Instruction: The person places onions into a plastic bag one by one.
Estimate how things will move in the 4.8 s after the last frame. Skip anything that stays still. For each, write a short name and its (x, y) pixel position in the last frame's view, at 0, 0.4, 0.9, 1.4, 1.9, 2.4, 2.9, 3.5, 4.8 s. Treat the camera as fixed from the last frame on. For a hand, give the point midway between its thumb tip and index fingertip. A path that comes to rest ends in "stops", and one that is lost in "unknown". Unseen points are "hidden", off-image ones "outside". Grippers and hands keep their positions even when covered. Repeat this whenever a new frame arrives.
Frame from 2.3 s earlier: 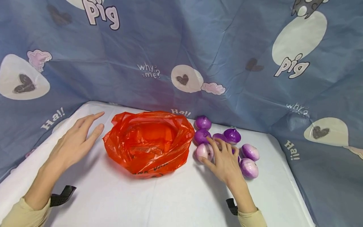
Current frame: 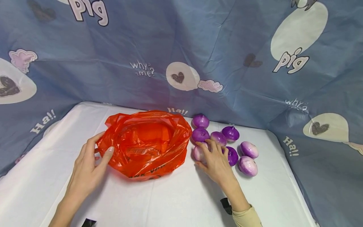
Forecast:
pale purple and white onion: (201, 153) (200, 153) (200, 152) (202, 148) (198, 142) (189, 141) (178, 142) (161, 147) (142, 141)
right hand: (193, 153) (192, 153) (192, 153) (195, 148) (190, 143) (181, 142) (170, 146) (153, 151) (134, 143)

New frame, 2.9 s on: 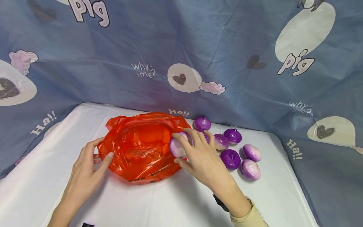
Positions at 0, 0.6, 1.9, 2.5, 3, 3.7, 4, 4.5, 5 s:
pale purple and white onion: (179, 146) (162, 150) (142, 143) (142, 143) (142, 143) (143, 143) stops
left hand: (105, 146) (104, 145) (107, 147) (112, 147) (112, 148) stops
right hand: (171, 149) (154, 154) (134, 145) (134, 145) (135, 145) (135, 144) (141, 141) (157, 136) (188, 127)

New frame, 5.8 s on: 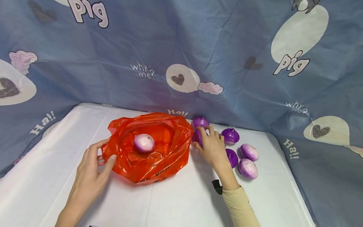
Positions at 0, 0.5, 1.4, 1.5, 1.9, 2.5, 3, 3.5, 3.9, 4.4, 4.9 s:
purple onion: (199, 137) (197, 137) (197, 137) (198, 137) (198, 138) (200, 128) (195, 125) (172, 129) (152, 137) (134, 145) (131, 149)
right hand: (192, 135) (189, 136) (189, 138) (189, 139) (189, 139) (191, 128) (186, 123) (162, 130) (143, 140) (124, 148) (120, 151)

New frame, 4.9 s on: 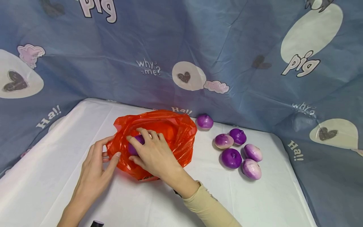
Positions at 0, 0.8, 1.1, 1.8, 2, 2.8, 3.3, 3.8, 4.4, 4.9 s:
purple onion: (136, 146) (140, 162) (140, 162) (140, 162) (140, 162) hidden hidden hidden hidden hidden
right hand: (125, 147) (133, 147) (143, 143) (170, 135) (178, 133) (200, 133) (209, 137) (212, 137) stops

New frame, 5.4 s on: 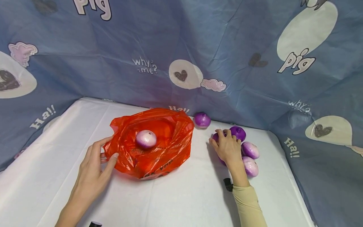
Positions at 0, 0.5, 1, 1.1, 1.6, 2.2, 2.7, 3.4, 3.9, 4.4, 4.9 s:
purple and cream onion: (219, 137) (214, 134) (199, 129) (194, 130) (174, 133) (145, 139) (135, 143) (133, 152) stops
right hand: (210, 134) (203, 131) (188, 128) (183, 128) (162, 133) (134, 140) (123, 142) (131, 143) (140, 139) (157, 130) (174, 122)

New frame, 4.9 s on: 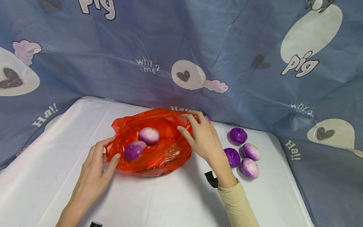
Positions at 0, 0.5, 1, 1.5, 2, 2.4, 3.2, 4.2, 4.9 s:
right hand: (176, 122) (185, 120) (190, 116) (193, 117) (193, 117) (194, 117) (195, 118) (195, 120) (193, 112)

